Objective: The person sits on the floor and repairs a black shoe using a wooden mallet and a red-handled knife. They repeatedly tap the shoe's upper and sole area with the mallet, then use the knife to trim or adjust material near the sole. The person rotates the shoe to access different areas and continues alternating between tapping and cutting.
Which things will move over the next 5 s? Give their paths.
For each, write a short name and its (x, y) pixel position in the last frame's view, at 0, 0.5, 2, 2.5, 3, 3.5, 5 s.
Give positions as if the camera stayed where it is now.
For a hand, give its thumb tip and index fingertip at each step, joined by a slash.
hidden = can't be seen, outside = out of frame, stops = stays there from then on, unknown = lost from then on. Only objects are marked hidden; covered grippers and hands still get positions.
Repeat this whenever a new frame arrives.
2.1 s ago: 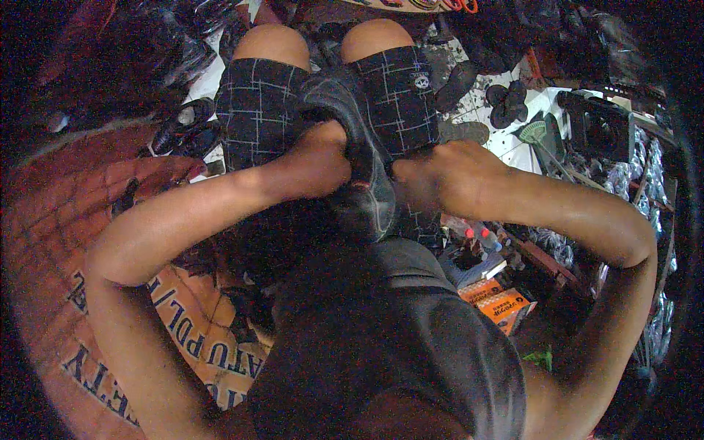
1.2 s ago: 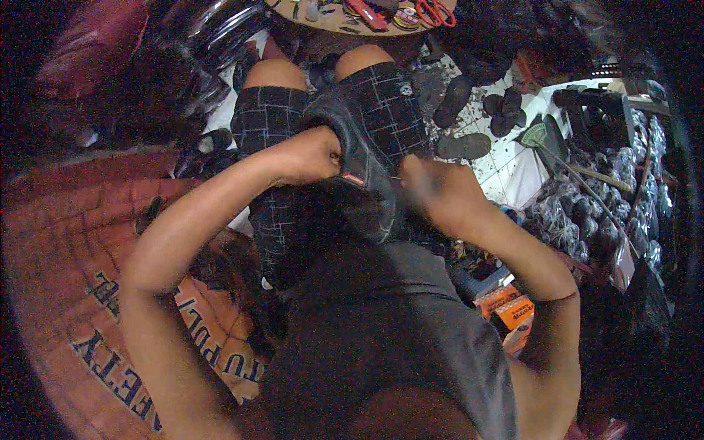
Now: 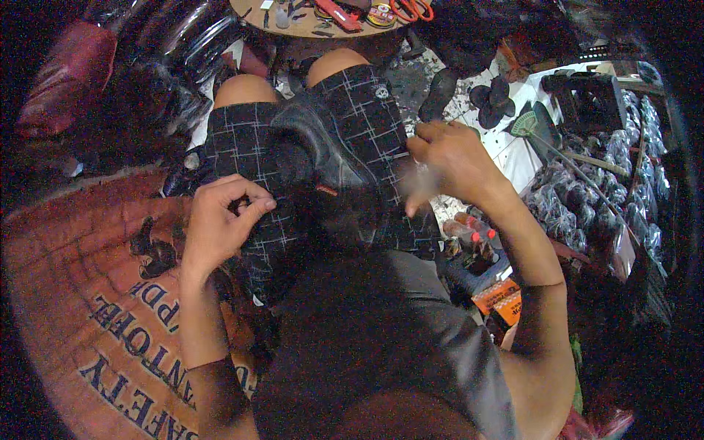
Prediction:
stitching awl with orange wooden handle: hidden (495, 137) hidden hidden (504, 163) (405, 212) (386, 183)
left hand: (267, 204)/(262, 200) (174, 178)/(182, 177) (291, 189)/(276, 178) (183, 187)/(172, 201) (146, 228)/(152, 220) (304, 162)/(301, 161) (337, 182)/(343, 169)
right hand: (413, 209)/(420, 151) (555, 122)/(505, 71) (389, 188)/(402, 185) (359, 207)/(393, 206) (506, 137)/(493, 136) (402, 217)/(388, 198) (388, 190)/(396, 179)

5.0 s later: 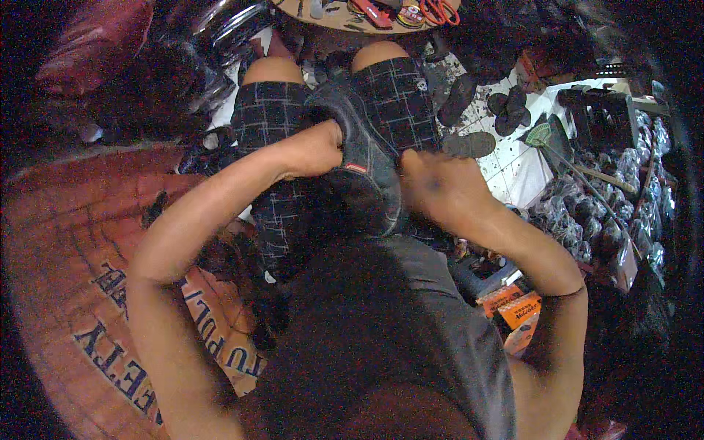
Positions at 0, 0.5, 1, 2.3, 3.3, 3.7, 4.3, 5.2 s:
stitching awl with orange wooden handle: (409, 172) (413, 179) hidden hidden (435, 197) (431, 199) (430, 189) (420, 195)
left hand: (360, 168)/(366, 157) (328, 173)/(340, 179) (319, 160)/(313, 160) (271, 163)/(259, 159) (361, 208)/(394, 198) (359, 211)/(394, 197) (358, 168)/(333, 134) (375, 199)/(374, 195)
right hand: (411, 178)/(419, 168) (411, 184)/(421, 171) (450, 196)/(462, 165) (383, 196)/(424, 193) (442, 207)/(429, 184) (434, 209)/(418, 190) (456, 196)/(420, 187) (447, 208)/(449, 201)

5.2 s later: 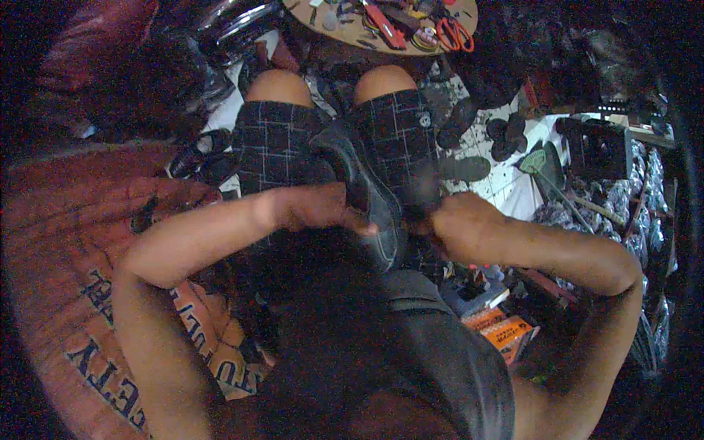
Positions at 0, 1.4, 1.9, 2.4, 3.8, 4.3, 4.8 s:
left hand: (375, 233)/(373, 224) (275, 202)/(276, 196) (321, 197)/(320, 189) (187, 124)/(191, 126) (330, 189)/(339, 190) (319, 215)/(353, 224) (332, 213)/(357, 213)
right hand: (444, 243)/(446, 236) (441, 220)/(439, 214) (429, 212)/(431, 195) (424, 218)/(434, 208) (413, 221)/(419, 204) (411, 227)/(418, 216) (411, 228)/(418, 216)

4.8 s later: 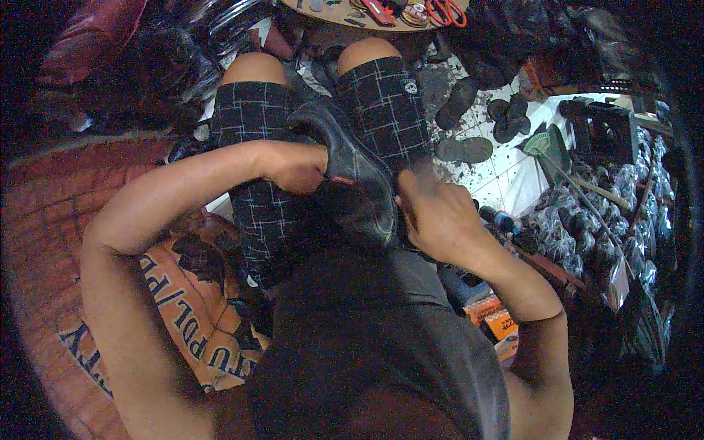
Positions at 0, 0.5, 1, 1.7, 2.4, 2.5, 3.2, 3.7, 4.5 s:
black leather shoe with red tag: (352, 172) (356, 171) (350, 171) (350, 171) (353, 170) (353, 170) (345, 166) (348, 167) (170, 34)
stitching awl with orange wooden handle: (412, 196) (415, 197) (470, 170) (543, 135) hidden hidden hidden hidden hidden
left hand: (323, 190)/(349, 191) (310, 172)/(304, 178) (310, 165)/(304, 163) (234, 138)/(226, 145) (311, 165)/(310, 152) (309, 173)/(312, 158) (241, 172)/(212, 182) (327, 177)/(302, 160) (184, 56)/(163, 58)
right hand: (404, 203)/(412, 191) (411, 206)/(436, 196) (432, 210)/(437, 159) (593, 122)/(568, 92) (397, 215)/(426, 200) (393, 209)/(424, 202) (375, 209)/(408, 206) (384, 210)/(408, 204) outside

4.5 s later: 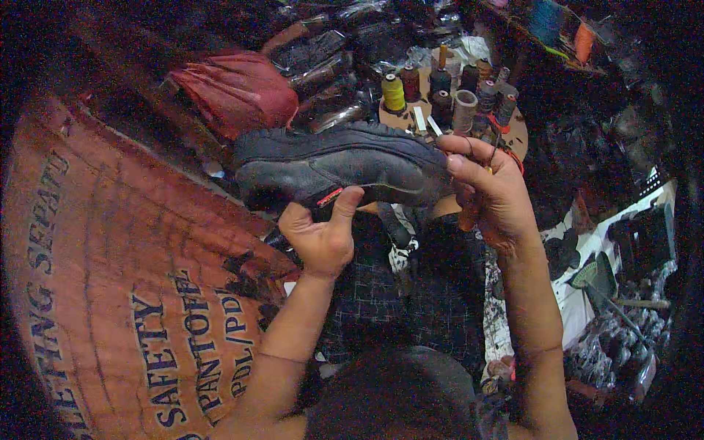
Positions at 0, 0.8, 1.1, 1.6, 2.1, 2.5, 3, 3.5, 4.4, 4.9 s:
black leather shoe with red tag: (343, 167) (310, 169) (316, 171) (334, 156) (342, 167) (344, 166) (400, 190) (362, 228) (354, 175) (397, 259)
stitching awl with orange wooden handle: hidden hidden hidden hidden hidden hidden (414, 256) (389, 290) (425, 256) (443, 290)
left hand: (355, 190)/(342, 184) (341, 213)/(320, 195) (341, 214)/(320, 209) (350, 192)/(349, 179) (352, 186)/(357, 176) (364, 189)/(359, 181) (377, 233)/(381, 225) (315, 257)/(342, 249) (342, 231)/(344, 217) (404, 259)/(398, 242)
right hand: (449, 161)/(440, 145) (405, 202)/(397, 167) (397, 226)/(386, 173) (392, 247)/(397, 175) (395, 261)/(399, 187) (401, 252)/(409, 212) (450, 178)/(400, 181) (409, 216)/(353, 233) (468, 173)/(390, 198) (479, 269)/(478, 285)

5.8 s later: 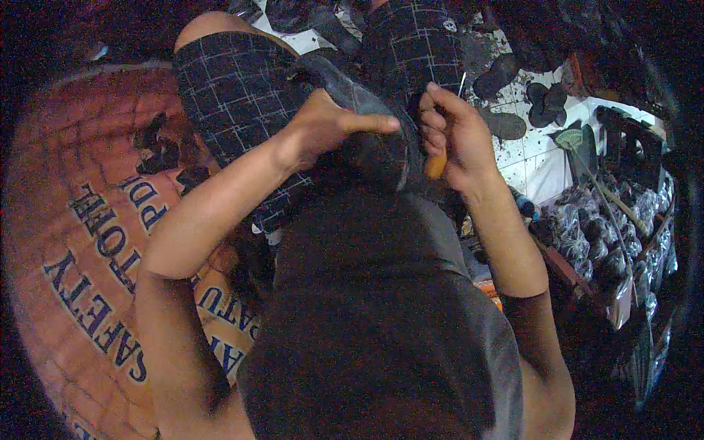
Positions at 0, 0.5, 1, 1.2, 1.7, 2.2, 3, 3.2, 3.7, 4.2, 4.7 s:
black leather shoe with red tag: (365, 119) (363, 107) (363, 107) (363, 107) (365, 104) (343, 12) outside (325, 25) (357, 55) stops
stitching awl with orange wooden handle: (441, 154) (456, 166) (455, 157) (449, 168) hidden hidden hidden hidden (429, 108) stops
left hand: (396, 128)/(381, 109) (319, 101)/(302, 98) (237, 120)/(214, 127) (233, 102)/(214, 117) (347, 151)/(327, 125) (365, 50)/(331, 19) (341, 20)/outside (348, 44)/(308, 22) (381, 75)/(331, 71) (379, 78)/(336, 72) (381, 76)/(329, 67)
right hand: (432, 87)/(425, 106) (455, 100)/(447, 118) (442, 89)/(438, 115) (435, 98)/(429, 121) (438, 147)/(445, 144) (376, 86)/(412, 69) (362, 56)/(392, 35) (457, 58)/(445, 64) (430, 116)/(419, 90) (430, 118)/(408, 90) (432, 114)/(409, 89)

